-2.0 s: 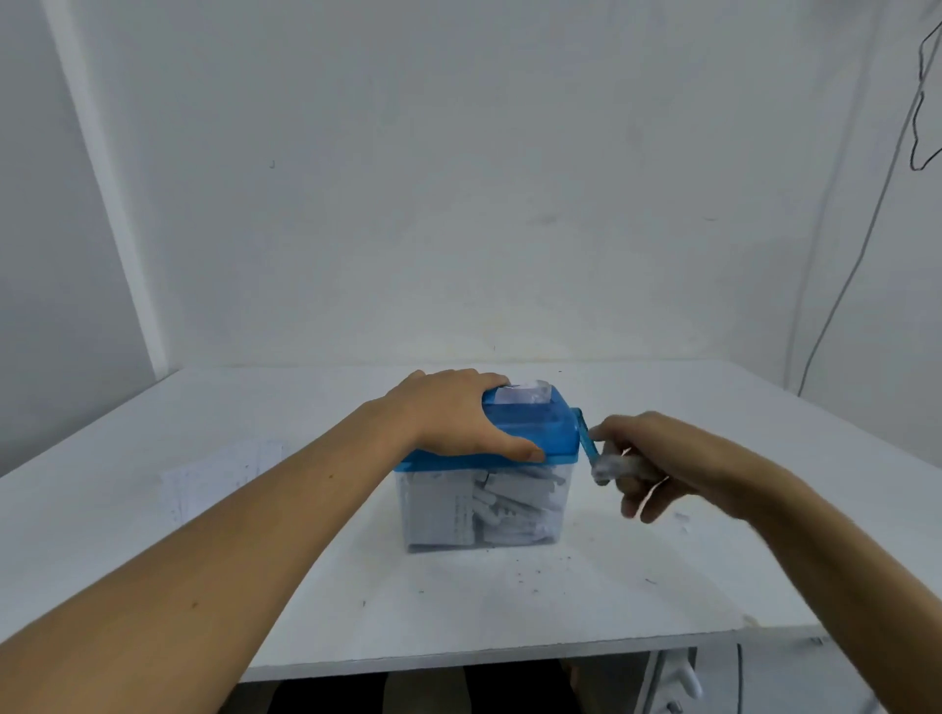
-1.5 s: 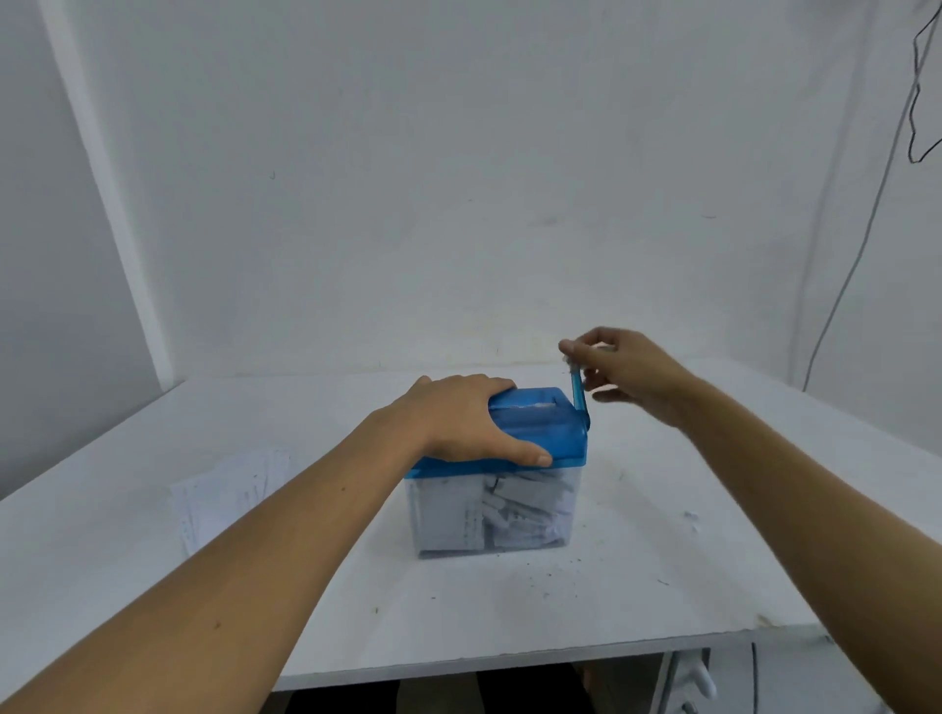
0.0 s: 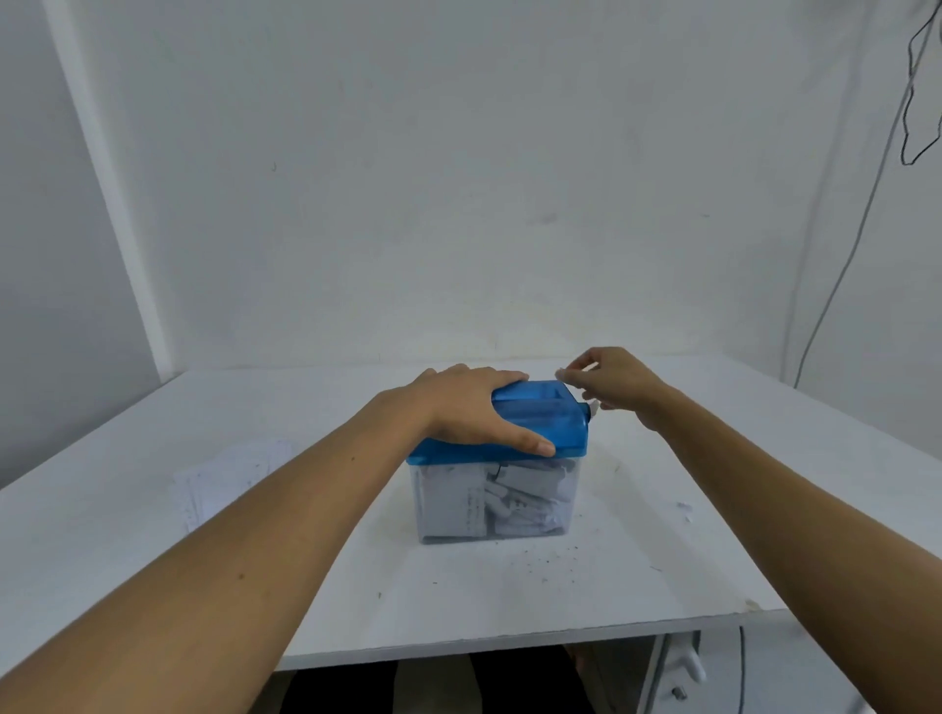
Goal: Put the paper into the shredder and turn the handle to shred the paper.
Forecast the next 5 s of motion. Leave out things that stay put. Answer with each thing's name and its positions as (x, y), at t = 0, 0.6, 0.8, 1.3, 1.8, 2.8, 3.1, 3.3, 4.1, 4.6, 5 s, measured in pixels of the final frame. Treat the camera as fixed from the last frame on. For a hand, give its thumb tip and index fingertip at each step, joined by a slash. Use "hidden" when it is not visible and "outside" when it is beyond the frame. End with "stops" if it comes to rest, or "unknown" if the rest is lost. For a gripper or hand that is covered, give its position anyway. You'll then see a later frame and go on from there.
long printed paper strips: (233, 478) (233, 478) (233, 478) (240, 503) (247, 486) (310, 228) (408, 219) (436, 260) (458, 295) (459, 300) (460, 314)
left hand: (552, 446)/(527, 379) (268, 423)/(277, 408) (163, 515)/(196, 489) (199, 509)/(204, 481) (201, 507)/(212, 491) (314, 244)/(337, 244) (415, 267)/(426, 280) (456, 316)/(450, 305) (454, 376)/(445, 388) (460, 368)/(454, 367) (459, 374)/(463, 370)
right hand: (554, 369)/(568, 376) (372, 350)/(376, 351) (255, 411)/(271, 401) (226, 521)/(278, 490) (273, 490)/(289, 446) (365, 292)/(345, 293) (442, 295)/(429, 289) (470, 314)/(461, 312) (475, 359)/(477, 361) (473, 369)/(472, 364) (564, 361)/(548, 314)

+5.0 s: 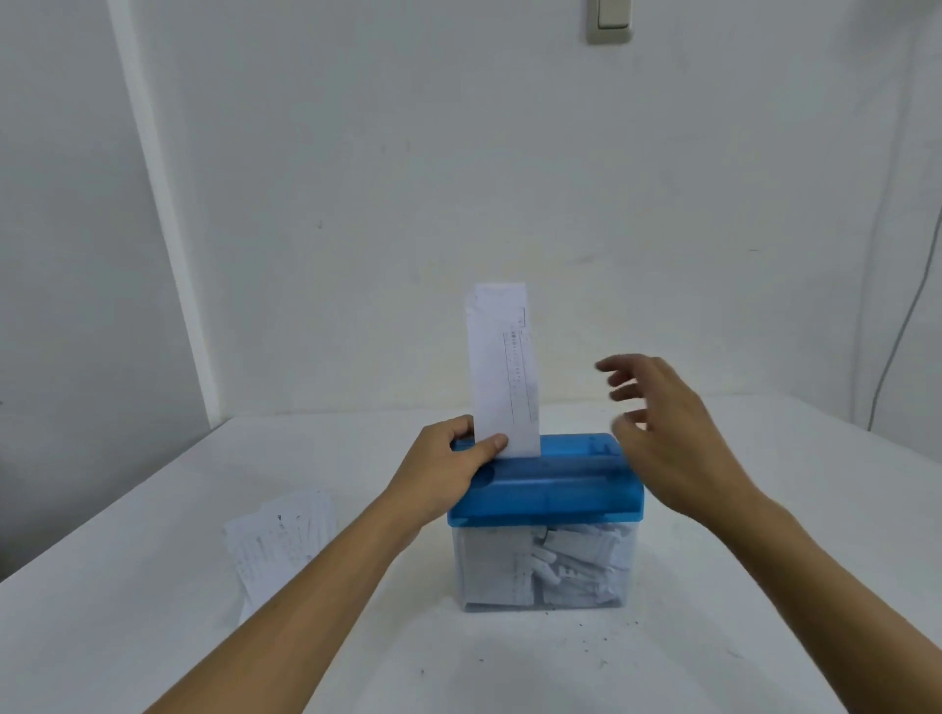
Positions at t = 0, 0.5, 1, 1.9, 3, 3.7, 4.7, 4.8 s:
shredder crank handle: hidden hidden (646, 522) (642, 471) (640, 466) (676, 445) (685, 488) (676, 457)
long printed paper strips: (503, 371) (507, 435) (508, 443) (508, 421) stops
left hand: (501, 428)/(504, 423) (500, 430)/(503, 424) (533, 463)/(505, 429) (537, 471)/(512, 434) (534, 470)/(511, 436) (534, 472)/(513, 443) (534, 464)/(530, 447) (532, 465)/(528, 445)
right hand: (612, 414)/(593, 365) (596, 542)/(618, 430) (637, 544)/(634, 483) (604, 452)/(606, 469) (612, 446)/(612, 459) (652, 453)/(674, 473) (672, 513)/(672, 515) (667, 473)/(660, 479)

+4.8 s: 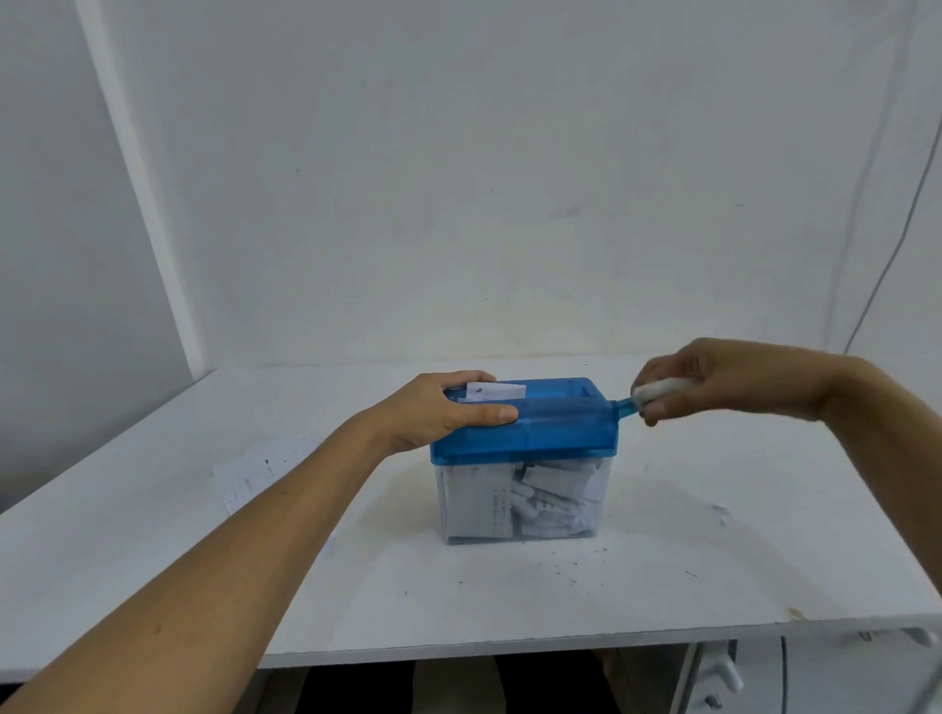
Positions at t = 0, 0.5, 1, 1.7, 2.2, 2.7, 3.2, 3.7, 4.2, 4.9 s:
shredder crank handle: (648, 393) (618, 410) (647, 472) (601, 376) stops
faintly printed paper strips: (261, 471) (261, 471) (261, 471) (261, 471) (261, 471) (261, 471) (239, 506) (278, 491) (248, 359) (406, 328)
left hand: (513, 405)/(509, 388) (510, 403)/(504, 382) (512, 403)/(503, 382) (502, 412)/(498, 386) (453, 347)/(445, 357) (233, 471)/(235, 460) (233, 507)/(229, 483) (235, 483)/(245, 498) (263, 356)/(277, 364) (301, 474)/(265, 471)
right hand: (640, 410)/(634, 417) (590, 386)/(588, 401) (632, 433)/(639, 496) (586, 336)/(596, 367) (499, 315)/(498, 312) (273, 435)/(279, 423) (258, 527)/(295, 501) (305, 474)/(307, 468) (307, 372)/(315, 365) (430, 307)/(414, 309)

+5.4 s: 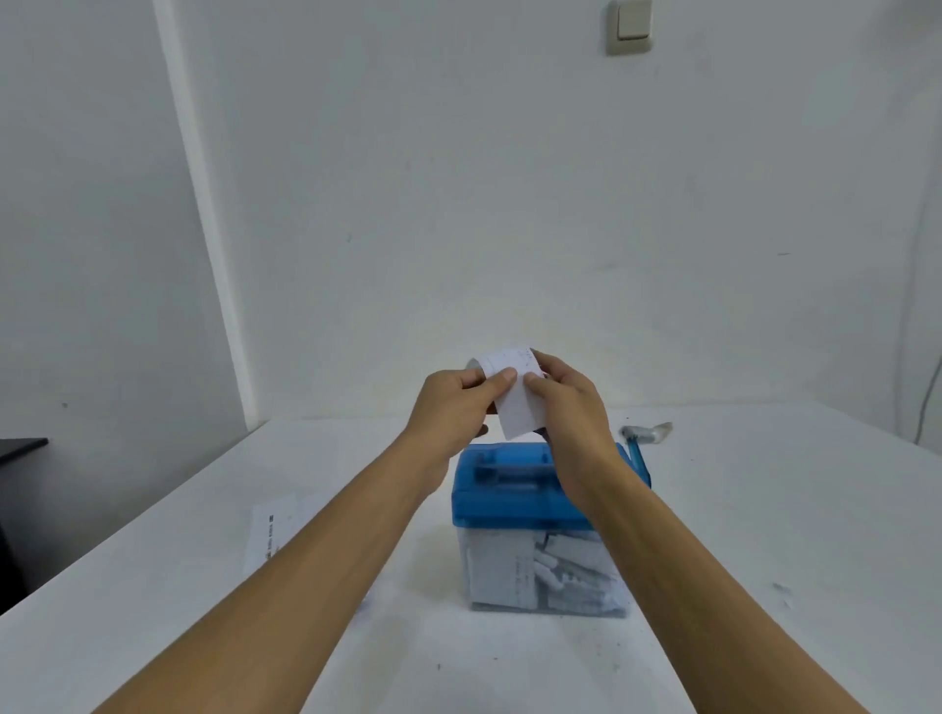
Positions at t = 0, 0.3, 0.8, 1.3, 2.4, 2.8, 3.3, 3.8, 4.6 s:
shredder crank handle: (642, 436) (642, 436) (641, 451) (640, 466) (655, 547) (658, 483) (652, 455) (666, 548) (646, 459)
faintly printed paper strips: (512, 389) (554, 367) (570, 422) (575, 428) (578, 449) stops
left hand: (507, 368)/(508, 368) (544, 344)/(546, 343) (567, 437)/(561, 405) (568, 443)/(569, 416) (609, 480)/(569, 453) (612, 489)/(580, 452) (617, 487)/(574, 452) (618, 478)/(574, 438) (617, 478)/(573, 439)
right hand: (530, 373)/(519, 350) (575, 375)/(558, 357) (585, 436)/(582, 420) (645, 503)/(614, 440) (640, 576)/(661, 562) (646, 473)/(685, 482) (615, 415)/(637, 454) (659, 528)/(655, 544) (609, 421)/(628, 452)

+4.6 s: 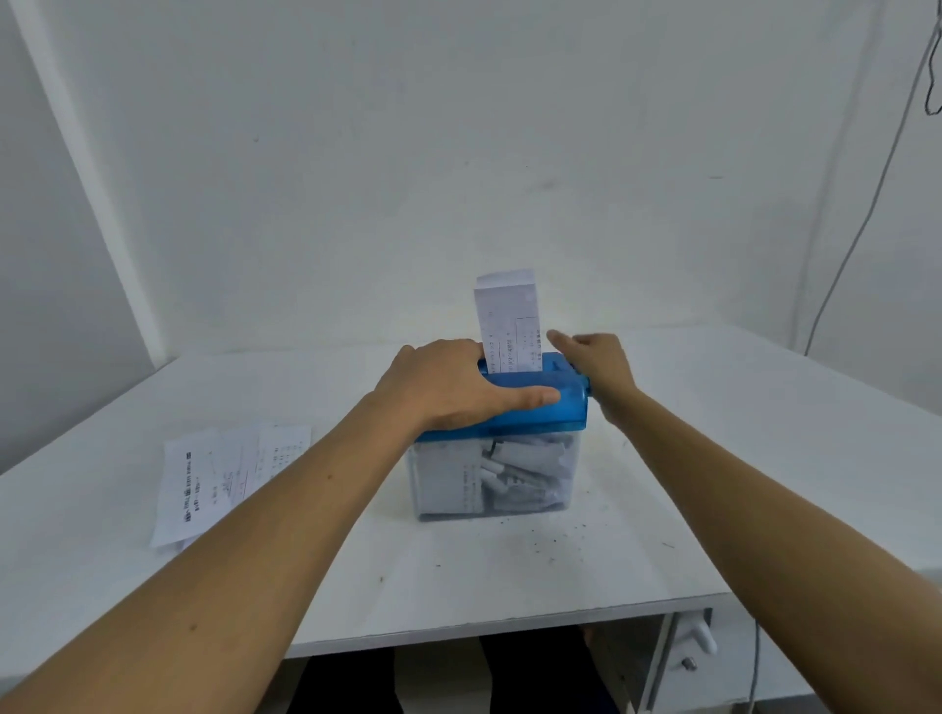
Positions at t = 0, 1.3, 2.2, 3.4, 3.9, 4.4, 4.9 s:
shredder crank handle: (583, 374) (575, 341) (623, 376) (609, 374) (582, 357) stops
left hand: (557, 387)/(513, 355) (559, 385)/(506, 372) (564, 388)/(508, 355) (559, 389)/(501, 366) (557, 386)/(506, 360) (389, 270)/(406, 294) (197, 415)/(191, 419)
right hand: (548, 338)/(566, 367) (556, 297)/(575, 328) (606, 349)/(633, 395) (603, 380)/(627, 403) (547, 342)/(573, 344) (439, 299)/(454, 301) (243, 422)/(280, 394)

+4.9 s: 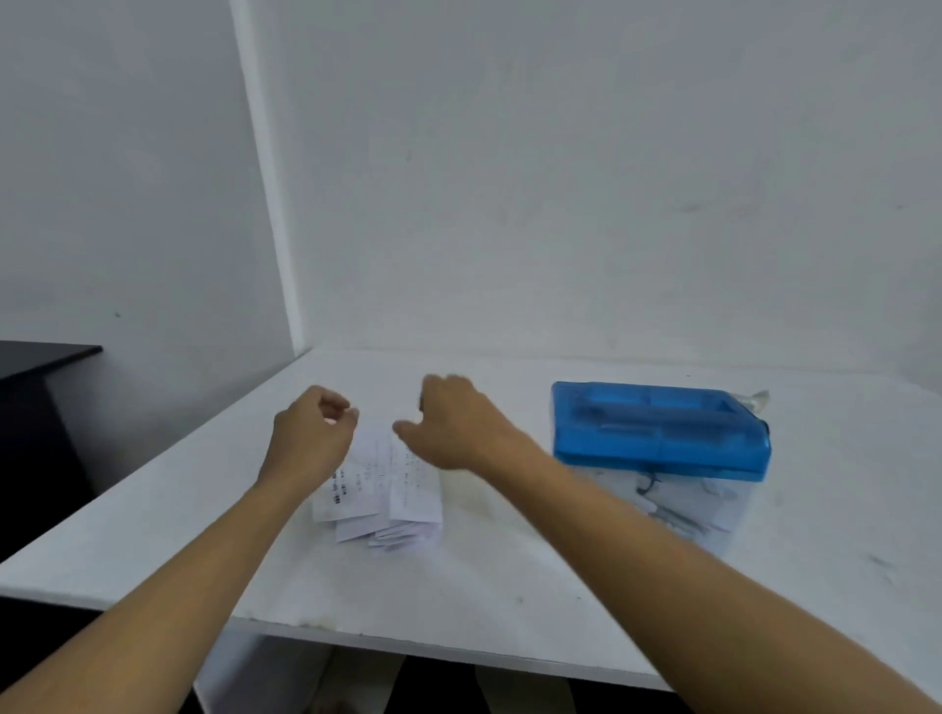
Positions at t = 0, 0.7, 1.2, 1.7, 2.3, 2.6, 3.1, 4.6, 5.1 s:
paper strips with bold black text: (349, 478) (349, 478) (366, 473) (379, 488) (394, 459) (402, 397) (470, 251) (729, 329) (698, 361)
left hand: (352, 407)/(346, 410) (376, 468)/(331, 450) (396, 487)/(349, 450) (384, 451)/(350, 486) (346, 409)/(346, 442) (394, 362)/(411, 382) (481, 276)/(480, 269) (684, 339)/(674, 348) (670, 377)/(662, 361)
right hand: (399, 421)/(426, 397) (417, 480)/(440, 446) (441, 443)/(439, 416) (422, 448)/(408, 453) (411, 438)/(414, 466) (414, 376)/(410, 393) (511, 344)/(525, 317) (721, 323)/(706, 324) (696, 372)/(694, 369)

